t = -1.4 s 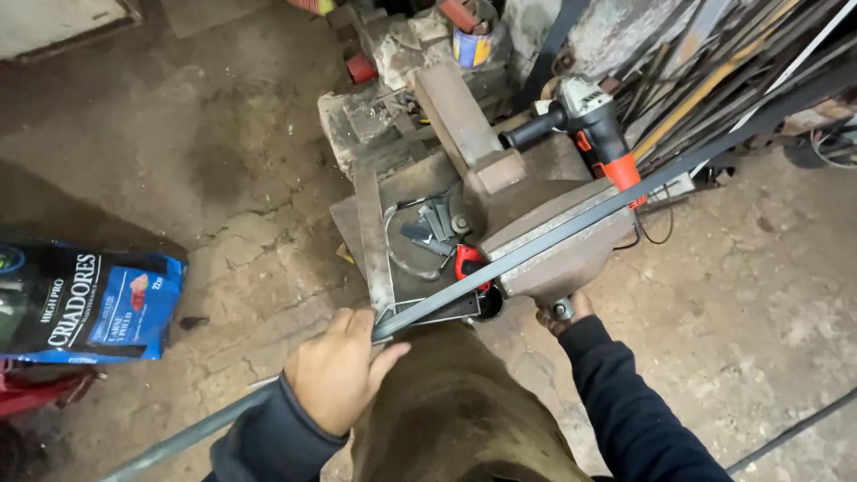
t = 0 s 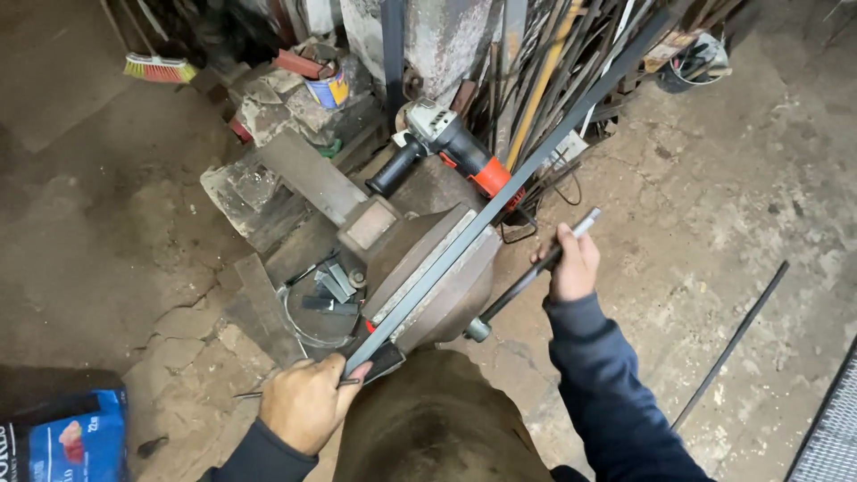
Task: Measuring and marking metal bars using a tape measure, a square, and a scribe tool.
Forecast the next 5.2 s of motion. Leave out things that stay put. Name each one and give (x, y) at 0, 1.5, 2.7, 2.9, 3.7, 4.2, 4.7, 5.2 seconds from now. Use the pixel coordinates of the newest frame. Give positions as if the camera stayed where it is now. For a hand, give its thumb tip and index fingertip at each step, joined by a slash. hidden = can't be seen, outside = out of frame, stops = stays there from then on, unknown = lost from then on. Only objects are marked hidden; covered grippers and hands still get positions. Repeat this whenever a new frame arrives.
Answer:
long gray flat metal bar: (415, 295) (369, 339) (366, 338) (365, 338) (369, 343) (368, 360) stops
steel try square: (274, 328) (274, 328) (274, 328) (274, 328) (274, 328) (274, 328) (274, 328) (309, 358)
thin metal scribe: (301, 388) (192, 481) outside outside (197, 481) outside outside outside
steel vise handle: (533, 273) (446, 344) (431, 348) (432, 349) (518, 273) (514, 294) (518, 308) (480, 339)
left hand: (368, 369)/(337, 374) (269, 462)/(235, 470) (264, 463)/(237, 465) (264, 462)/(238, 464) (272, 460)/(243, 468) (311, 463)/(270, 472) (345, 416)/(323, 427) (331, 394)/(325, 396)
right hand: (560, 233)/(552, 245) (406, 383)/(408, 376) (384, 394)/(384, 393) (385, 395)/(386, 395) (554, 241)/(553, 223) (503, 250)/(500, 238) (490, 283)/(494, 266) (475, 372)/(476, 354)

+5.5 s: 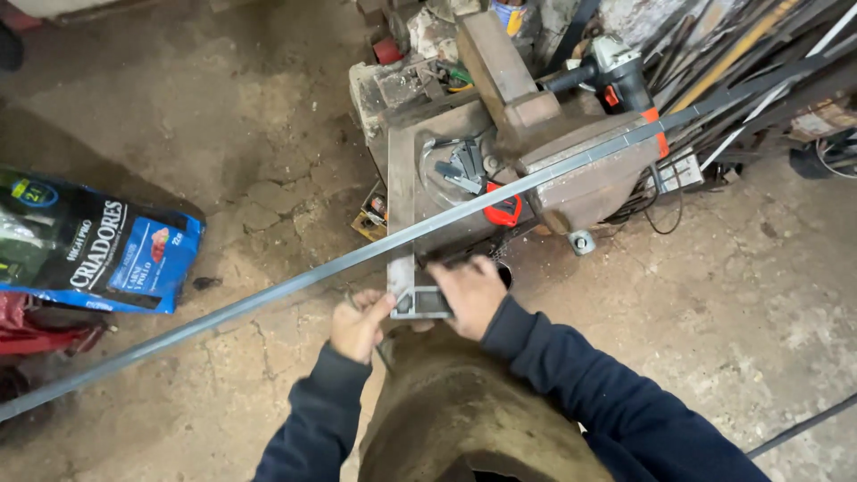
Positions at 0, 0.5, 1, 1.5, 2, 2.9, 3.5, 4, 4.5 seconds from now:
steel try square: (400, 254) (300, 400) (163, 444) outside (99, 414) (479, 125) (482, 117) (484, 109) (486, 108)
thin metal scribe: (368, 332) (313, 399) outside (236, 479) (402, 355) (524, 250) (567, 264) (604, 263) (589, 236)
left hand: (388, 299)/(385, 301) (366, 442)/(364, 404) (233, 443)/(248, 423) outside/(136, 473) (251, 408)/(224, 394) (472, 259)/(493, 216) (490, 238)/(503, 201) (483, 232)/(504, 201) (482, 233)/(504, 199)
right hand: (441, 316)/(438, 271) (381, 436)/(367, 391) (316, 419)/(336, 397) (270, 465)/(275, 458) (401, 365)/(411, 355) (505, 255)/(495, 262) (563, 255)/(549, 252) (613, 257)/(585, 287) (590, 218)/(567, 254)

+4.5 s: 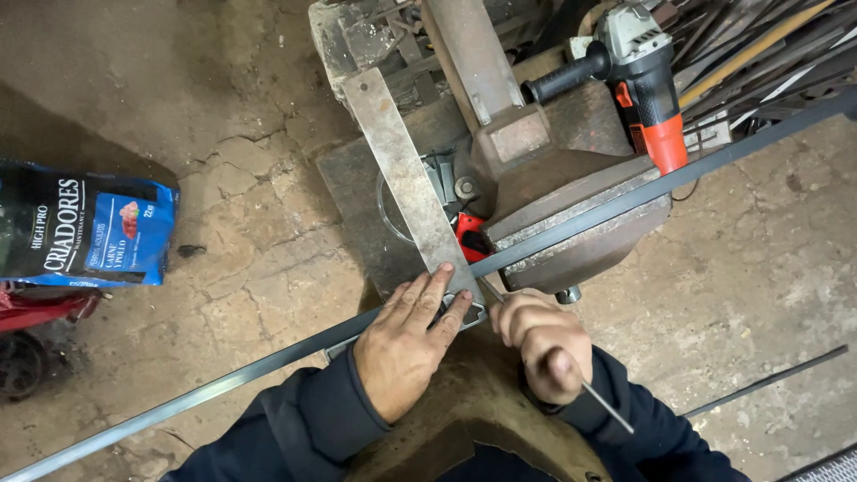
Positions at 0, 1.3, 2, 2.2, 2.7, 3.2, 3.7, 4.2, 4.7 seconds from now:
steel try square: (423, 214) (423, 206) (363, 244) (367, 241) (380, 237) (375, 233) (378, 233) (377, 235) (372, 230)
thin metal scribe: (562, 361) (581, 340) (565, 389) (556, 392) (543, 395) (539, 393) (526, 391) (495, 365) (501, 353)
left hand: (436, 333)/(463, 290) (440, 335)/(462, 294) (383, 359)/(400, 315) (390, 356)/(408, 313) (400, 352)/(420, 313) stops
right hand: (563, 354)/(537, 366) (553, 317)/(556, 354) (567, 386)/(549, 395) (556, 395)/(542, 399) (544, 400)/(532, 400) (538, 400)/(529, 399) (530, 402)/(515, 398) (493, 376)/(484, 374) (500, 346)/(501, 364)

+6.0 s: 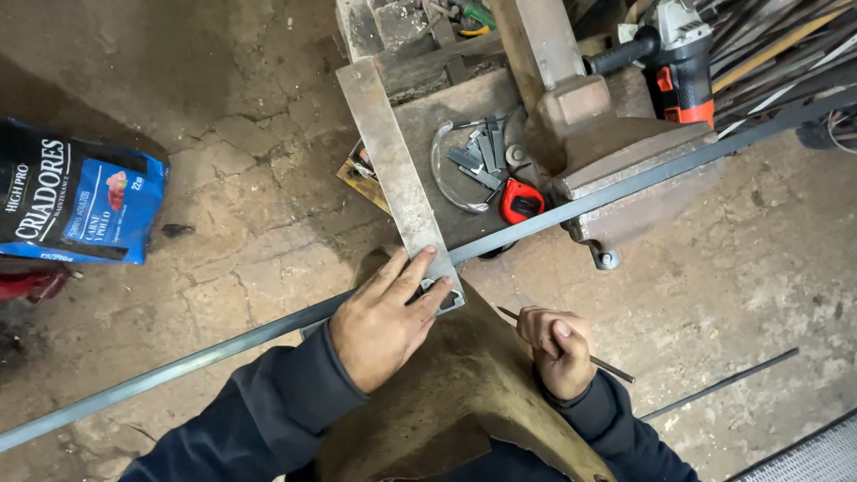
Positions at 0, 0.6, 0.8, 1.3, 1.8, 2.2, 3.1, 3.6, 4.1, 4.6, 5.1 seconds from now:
steel try square: (407, 201) (409, 201) (410, 200) (411, 201) (409, 201) (412, 201) (382, 291) (261, 417) (350, 207) (386, 172) (386, 172)
thin metal scribe: (565, 344) (565, 347) (566, 348) (537, 347) (526, 328) (529, 317) (482, 330) (453, 302) (421, 209) (447, 198) (447, 198)
left hand: (429, 321)/(446, 280) (429, 320)/(447, 282) (430, 320)/(449, 282) (428, 318)/(448, 281) (429, 316)/(450, 282) (424, 314)/(449, 279) (353, 357)/(334, 338) (203, 465)/(195, 449) (326, 273)/(313, 263) (363, 264)/(364, 254) (384, 364)/(390, 339)
right hand: (560, 327)/(555, 353) (560, 330)/(556, 354) (561, 332)/(556, 356) (541, 353)/(529, 359) (522, 325)/(509, 337) (518, 305)/(521, 323) (478, 341)/(480, 336) (467, 312)/(472, 303) (450, 240)/(444, 223) (480, 312)/(493, 298) (511, 379)/(523, 382)

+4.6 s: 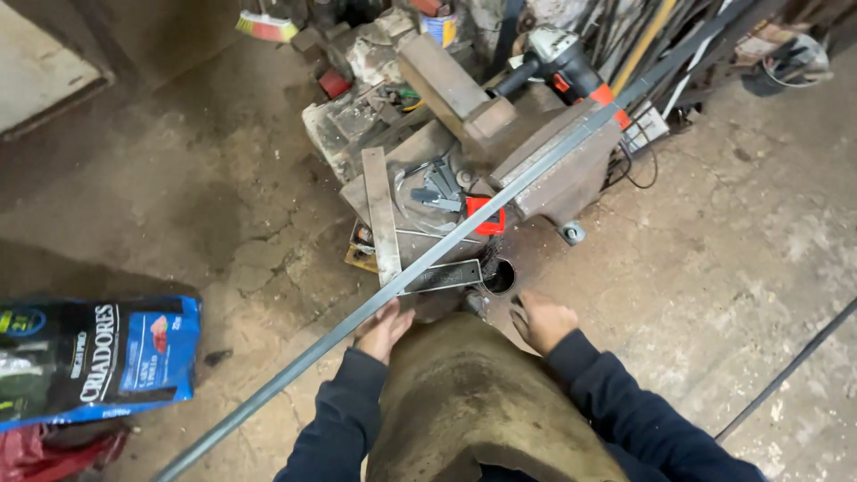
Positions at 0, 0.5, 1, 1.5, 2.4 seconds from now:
long gray flat metal bar: (455, 237) (455, 237) (455, 237) (567, 174) (512, 198)
steel vise handle: (572, 233) (572, 233) (572, 233) (612, 206) (631, 177)
left hand: (395, 306)/(395, 300) (439, 381)/(439, 361) (531, 284)/(517, 233) (546, 200)/(521, 204) (499, 216)/(480, 226)
right hand: (512, 314)/(519, 298) (571, 379)/(585, 379) (630, 213)/(592, 232) (609, 186)/(585, 200) (636, 157)/(624, 174)

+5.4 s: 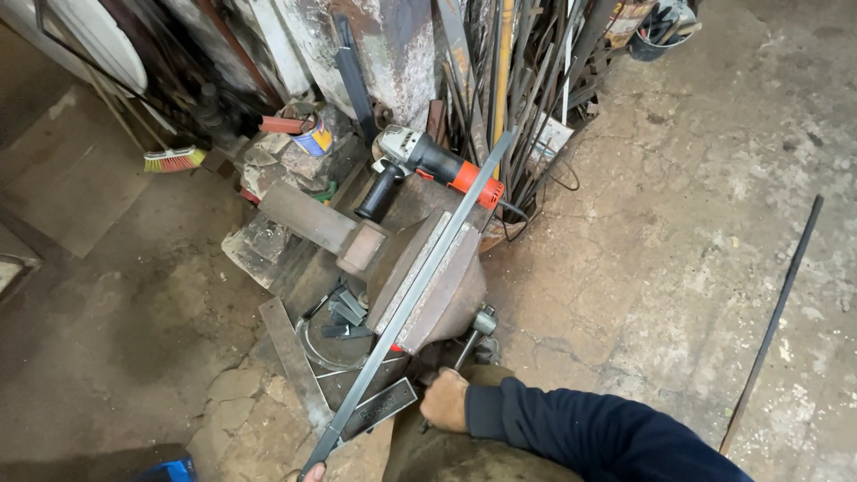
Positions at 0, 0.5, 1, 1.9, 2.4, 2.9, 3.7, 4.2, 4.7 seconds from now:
long gray flat metal bar: hidden hidden (340, 430) (309, 466) stops
steel vise handle: (458, 364) (446, 412) (484, 303) (481, 323) stops
clear safety glasses: (309, 348) (309, 348) (309, 348) (309, 348) (309, 348) (309, 348) (309, 348) (239, 394) outside
right hand: (436, 418)/(445, 412) (442, 412)/(431, 400) (488, 303)/(481, 280) (505, 349)/(512, 299) (605, 409)/(609, 379) unknown

